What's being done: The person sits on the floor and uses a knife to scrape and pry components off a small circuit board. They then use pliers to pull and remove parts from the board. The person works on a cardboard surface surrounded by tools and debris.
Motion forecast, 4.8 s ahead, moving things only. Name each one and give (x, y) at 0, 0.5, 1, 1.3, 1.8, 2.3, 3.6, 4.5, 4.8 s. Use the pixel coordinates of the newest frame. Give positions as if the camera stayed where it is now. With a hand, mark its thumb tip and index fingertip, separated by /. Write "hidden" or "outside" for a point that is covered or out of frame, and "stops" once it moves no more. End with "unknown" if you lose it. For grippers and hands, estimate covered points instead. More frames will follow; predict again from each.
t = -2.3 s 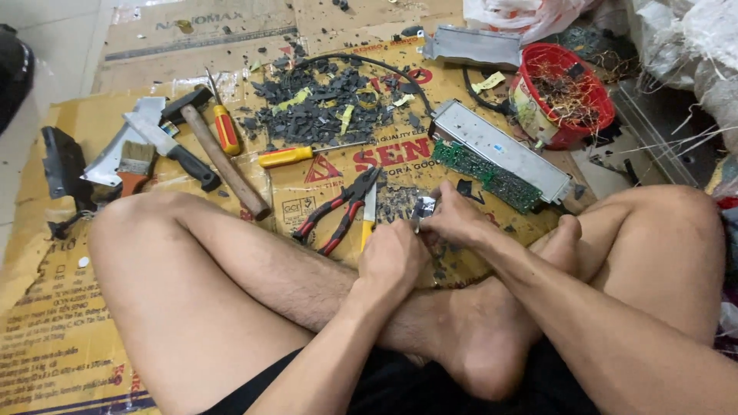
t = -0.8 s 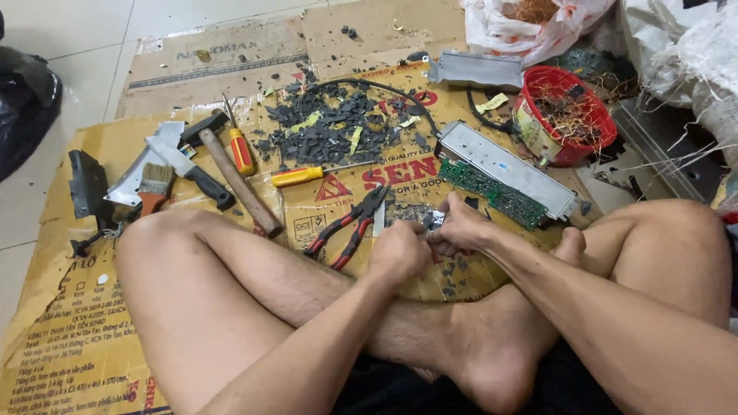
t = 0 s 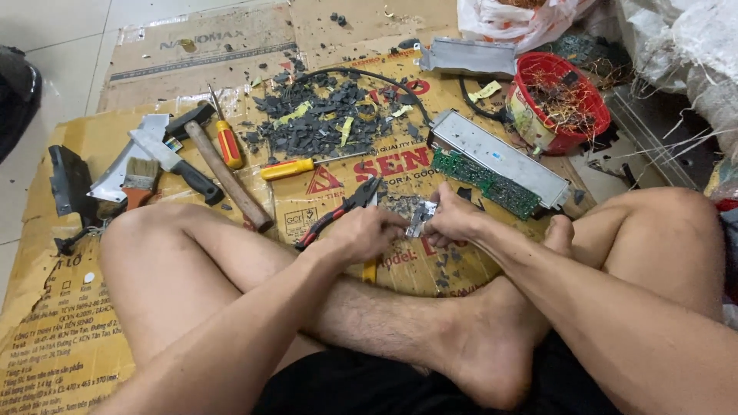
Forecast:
small silver metal component: (421, 217) (423, 218) (420, 220) (422, 216) (412, 206) (407, 203) (411, 203) (417, 193) (429, 190)
small amber-handled screwdriver: hidden hidden hidden (372, 223) (402, 218) (398, 217) (390, 220) (400, 236) (400, 236)
left hand: (397, 237)/(406, 237) (396, 237)/(405, 235) (397, 232)/(400, 233) (384, 213)/(385, 216) (416, 223)/(408, 229) (416, 221)/(405, 233) (412, 223)/(404, 238) (417, 216)/(416, 229) (344, 240)/(326, 210)
right hand: (425, 233)/(433, 208) (425, 233)/(433, 208) (423, 233)/(432, 208) (423, 232)/(431, 203) (425, 217)/(424, 217) (418, 212)/(424, 212) (415, 214)/(422, 218) (425, 181)/(412, 196) (438, 177)/(419, 187)

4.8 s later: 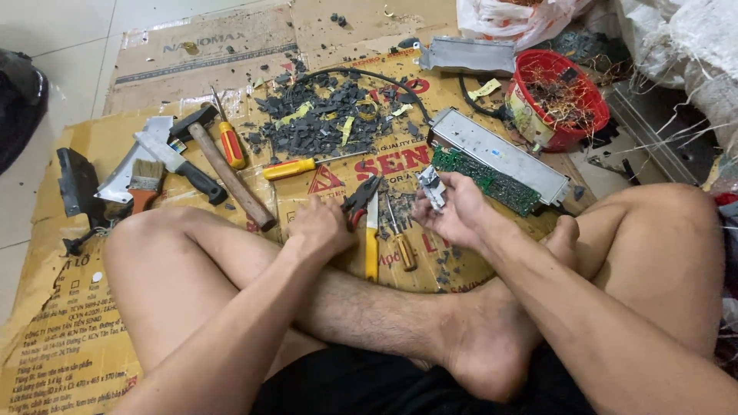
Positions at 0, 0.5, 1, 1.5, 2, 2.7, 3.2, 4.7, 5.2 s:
small silver metal component: (431, 188) (440, 186) (441, 182) (442, 181) (456, 188) (439, 191) (448, 202) (424, 216) (407, 215)
red and black pliers: (348, 209) (375, 203) (406, 218) (408, 218) (376, 209) (404, 222) (405, 224) (353, 201) (353, 201)
left hand: (347, 239)/(328, 208) (384, 221)/(381, 226) (405, 237)/(400, 244) (406, 236)/(400, 227) (382, 227)/(382, 216) (400, 242)/(393, 236) (394, 243)/(391, 234) (416, 222)/(412, 222) (399, 226)/(401, 220)
right hand: (440, 174)/(421, 185) (458, 148)/(423, 174) (451, 143)/(426, 170) (457, 145)/(435, 188) (480, 147)/(443, 178) (447, 146)/(428, 194) (448, 152)/(437, 189) (412, 215)/(412, 214) (407, 210)/(411, 206)

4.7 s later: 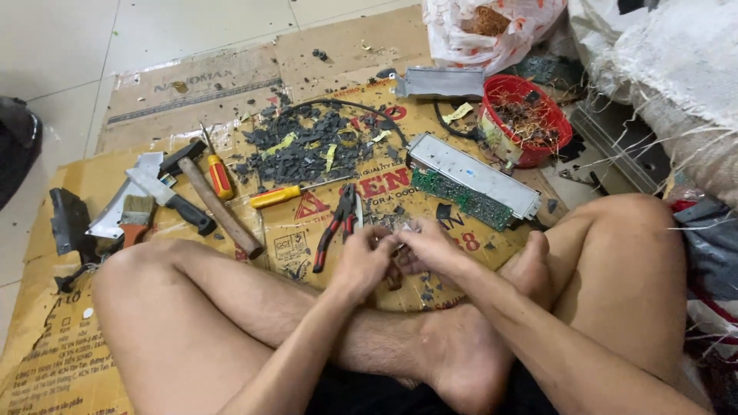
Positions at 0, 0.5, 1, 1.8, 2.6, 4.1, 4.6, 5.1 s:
small silver metal component: (405, 235) (387, 235) (409, 233) stops
small amber-handled screwdriver: (391, 256) (391, 256) (374, 240) (393, 250) hidden hidden hidden hidden
left hand: (395, 242)/(393, 242) (380, 246)/(383, 241) (387, 250)/(365, 240) (402, 254)/(409, 263) (404, 249)/(409, 257) (398, 255)/(408, 260) (402, 254)/(411, 256) (398, 256)/(406, 255)
right hand: (393, 235)/(394, 234) (386, 231)/(392, 227) (413, 245)/(427, 243) (409, 251)/(420, 256) (404, 248)/(422, 251) (407, 249)/(420, 256) (411, 251)/(426, 257) (413, 249)/(425, 253)

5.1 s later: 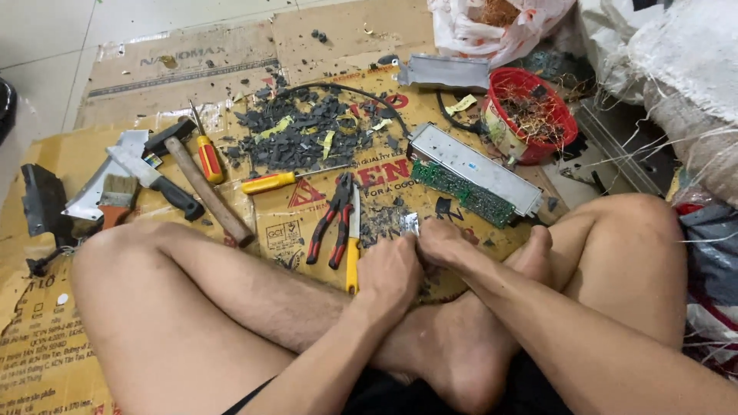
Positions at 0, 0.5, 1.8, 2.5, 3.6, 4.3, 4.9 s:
left hand: (404, 248)/(411, 247) (403, 249)/(411, 248) (406, 250)/(418, 245) (405, 253)/(414, 252) (392, 254)/(392, 265) (379, 231)/(382, 233) (358, 230)/(348, 225)
right hand: (416, 242)/(427, 247) (412, 243)/(424, 250) (422, 246)/(431, 253) (422, 255)/(428, 255) (408, 244)/(419, 245) (411, 226)/(412, 234) (410, 216)/(408, 228)

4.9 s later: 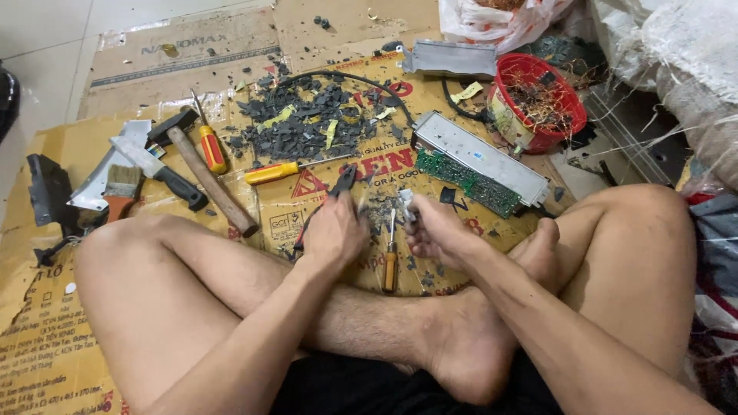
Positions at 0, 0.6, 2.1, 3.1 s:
small silver metal component: (407, 205) (399, 191) (399, 202) (397, 198)
left hand: (357, 224)/(347, 219) (392, 209)/(395, 203) (376, 195)/(380, 201) (377, 196)/(380, 192)

